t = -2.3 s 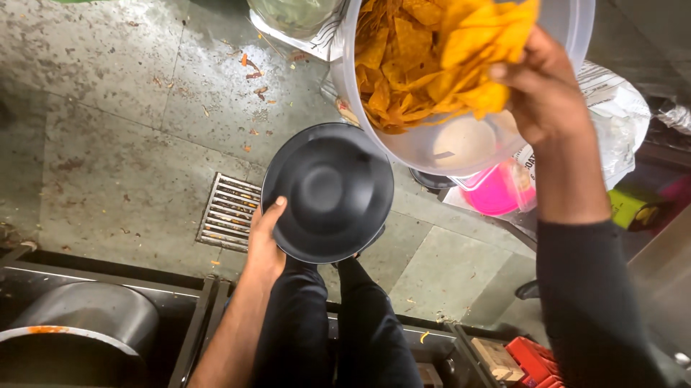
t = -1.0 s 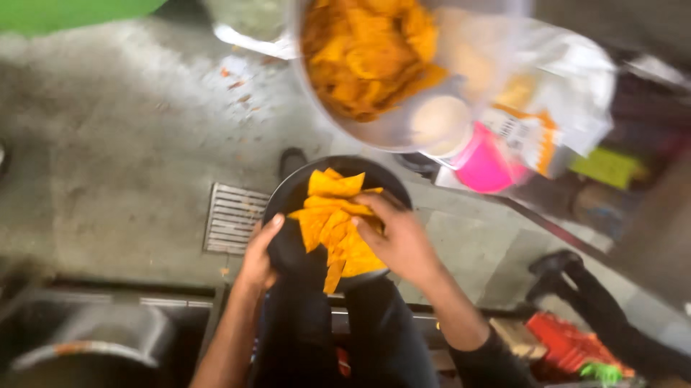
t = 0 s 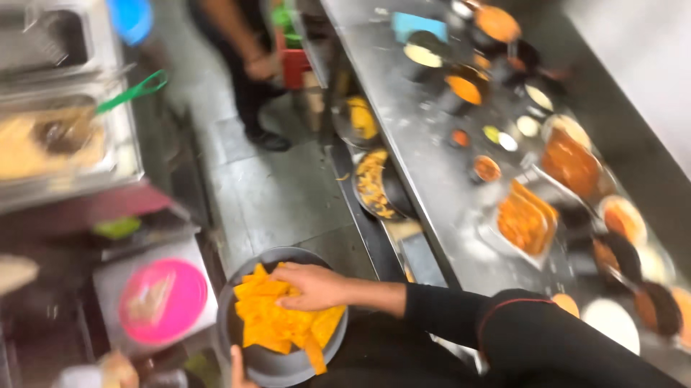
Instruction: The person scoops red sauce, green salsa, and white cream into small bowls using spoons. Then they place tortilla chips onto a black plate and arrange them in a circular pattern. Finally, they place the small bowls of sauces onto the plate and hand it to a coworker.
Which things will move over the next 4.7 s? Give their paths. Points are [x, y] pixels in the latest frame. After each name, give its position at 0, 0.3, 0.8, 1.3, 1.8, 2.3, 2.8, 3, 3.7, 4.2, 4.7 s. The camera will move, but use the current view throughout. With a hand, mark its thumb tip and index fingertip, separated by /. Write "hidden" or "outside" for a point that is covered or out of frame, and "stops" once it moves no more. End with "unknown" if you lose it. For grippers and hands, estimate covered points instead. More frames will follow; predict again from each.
black plate: [283, 318] [344, 270] [428, 224] [465, 237] stops
bunch of tortilla chips: [283, 315] [353, 264] [447, 216] [486, 220] [515, 199] [499, 196] [486, 201] [485, 200] [508, 207] [504, 203] [501, 194]
left hand: [236, 346]/[264, 322] [305, 253]/[317, 260] [417, 189]/[412, 204] [472, 183]/[461, 191] [495, 183]/[502, 175] [500, 187]/[499, 197] [490, 186]/[484, 189] [492, 184]/[487, 187] [512, 196]/[511, 196] [507, 194]/[500, 200] [490, 182]/[488, 196]
right hand: [280, 307]/[271, 283] [360, 255]/[366, 236] [458, 210]/[467, 204] [501, 221]/[510, 223] [524, 214]/[534, 213] [496, 206]/[503, 204] [489, 245]/[505, 216] [496, 248]/[506, 225] [504, 226]/[530, 214] [516, 222]/[530, 219] [513, 205]/[555, 194]

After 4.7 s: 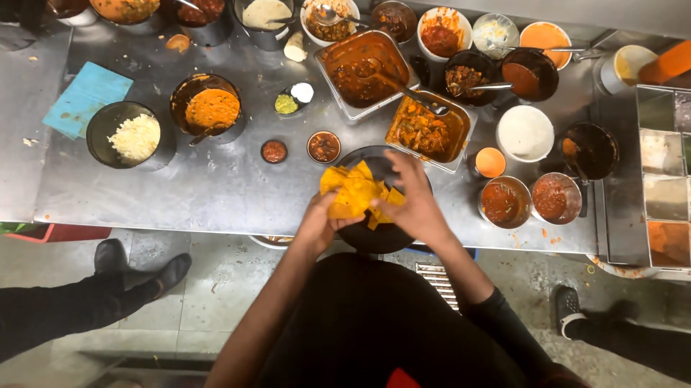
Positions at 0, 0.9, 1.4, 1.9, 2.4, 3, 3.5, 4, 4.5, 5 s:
bunch of tortilla chips: [355, 193] [338, 199] [338, 196] [345, 199] [349, 196] [352, 204] [348, 203] [343, 205] [350, 210] [344, 214]
left hand: [335, 188]/[348, 185] [317, 196]/[324, 188] [311, 196]/[319, 186] [323, 198]/[331, 191] [330, 193]/[333, 186] [334, 207]/[336, 199] [327, 200]/[330, 197] [321, 206]/[324, 201] [332, 215]/[335, 206] [327, 221]/[328, 213]
right hand: [376, 205]/[386, 156] [387, 227]/[393, 184] [409, 217]/[400, 210] [402, 214]/[407, 210] [399, 197]/[396, 194] [405, 204]/[401, 197] [395, 199]/[391, 189] [404, 184]/[405, 180] [386, 181]/[381, 180] [372, 154]/[371, 146]

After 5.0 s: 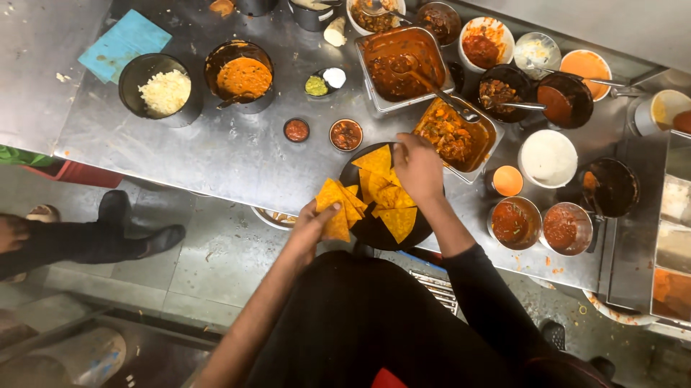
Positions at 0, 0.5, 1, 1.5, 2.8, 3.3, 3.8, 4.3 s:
bunch of tortilla chips: [356, 202] [363, 202] [342, 199] [347, 201] [373, 200] [357, 201] [367, 205] [365, 203]
left hand: [338, 205]/[340, 198] [348, 209]/[352, 196] [316, 206]/[319, 198] [325, 209]/[329, 199] [356, 218]/[355, 208] [325, 208]/[330, 202] [344, 218]/[350, 212] [333, 214]/[334, 212]
right hand: [394, 148]/[395, 139] [379, 191]/[375, 190] [386, 179]/[380, 175] [380, 190]/[376, 185] [392, 207]/[391, 204] [398, 235]/[403, 229] [379, 225]/[377, 219] [388, 198]/[385, 193]

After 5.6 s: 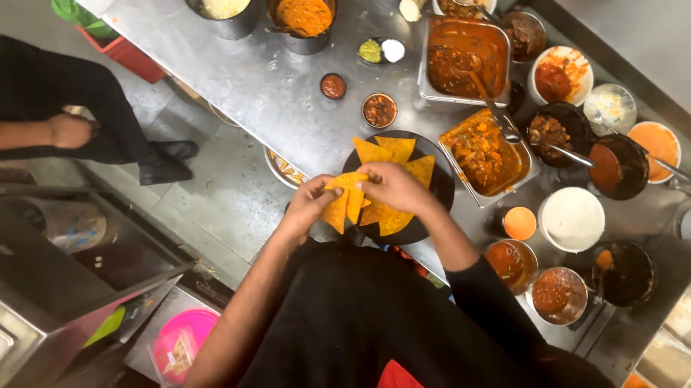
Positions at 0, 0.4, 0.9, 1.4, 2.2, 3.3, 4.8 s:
bunch of tortilla chips: [373, 188] [383, 182] [386, 175] [385, 178] [395, 177] [398, 185] [398, 185]
left hand: [339, 191]/[343, 188] [340, 165]/[346, 142] [328, 152]/[339, 142] [356, 190]/[373, 182] [386, 189]/[395, 185] [385, 183]/[391, 155] [370, 120]/[403, 84]
right hand: [359, 180]/[357, 175] [407, 194]/[407, 181] [378, 193]/[389, 180] [376, 204]/[381, 199] [402, 219]/[398, 214] [448, 218]/[452, 214] [445, 213]/[438, 208]

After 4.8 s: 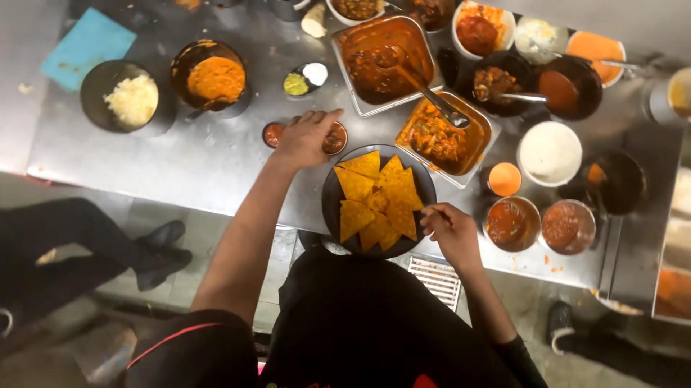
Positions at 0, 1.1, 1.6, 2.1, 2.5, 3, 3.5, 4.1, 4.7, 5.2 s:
small steel bowl of chunky red sauce: [333, 137] [383, 181] stops
small black bowl of red salsa: [273, 135] [273, 135] [281, 136] [340, 184] [393, 217] stops
black dip bowl of green salsa and white cream: [306, 80] [306, 80] [306, 80] [306, 80] [306, 80] [306, 80] [306, 80] [311, 85] [332, 190] [355, 207]
left hand: [325, 158]/[339, 112] [363, 195]/[392, 150] [284, 153]/[267, 104] [336, 199]/[331, 158] [402, 237]/[398, 198] [405, 229]/[387, 200] [314, 124]/[296, 98] [313, 105]/[293, 65] [341, 206]/[314, 183] [374, 223]/[339, 204]
right hand: [432, 215]/[424, 212] [402, 229]/[398, 226] [379, 222]/[378, 220] [404, 235]/[401, 229] [436, 248]/[431, 243] [448, 251]/[442, 245] [438, 244]/[432, 238] [401, 238]/[398, 236] [420, 233]/[415, 229] [454, 254]/[445, 250]

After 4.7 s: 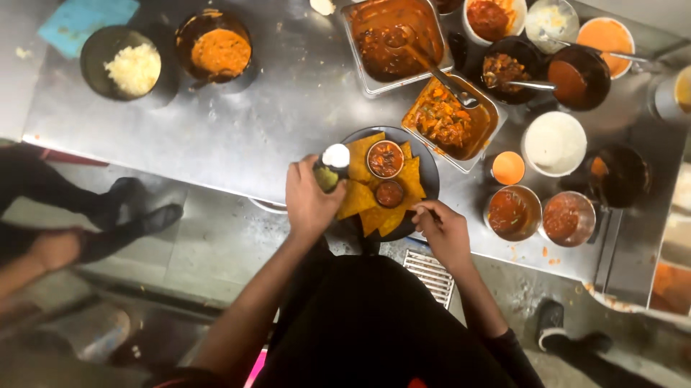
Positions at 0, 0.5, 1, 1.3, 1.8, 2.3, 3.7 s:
black plate: [382, 184] [382, 184] [375, 179] [374, 175] [364, 200] [266, 240] outside
bunch of tortilla chips: [380, 185] [380, 185] [380, 185] [380, 187] [364, 214] [251, 270] outside
small steel bowl of chunky red sauce: [385, 158] [385, 158] [385, 158] [386, 158] [360, 183] [219, 247] outside
small black bowl of red salsa: [390, 193] [390, 193] [390, 193] [386, 190] [374, 212] [256, 267] outside
black dip bowl of green salsa and white cream: [331, 166] [355, 184] [352, 182] [349, 180] [331, 214] [215, 287] outside
left hand: [341, 181]/[314, 155] [374, 201]/[339, 179] [323, 180]/[320, 176] [330, 177]/[340, 173] [306, 222]/[314, 210] [173, 312]/[206, 281] outside
right hand: [420, 212]/[415, 208] [453, 235]/[444, 231] [455, 219]/[445, 212] [437, 185]/[432, 178] [415, 191]/[408, 188] [293, 220]/[287, 218] [27, 195]/[38, 207]

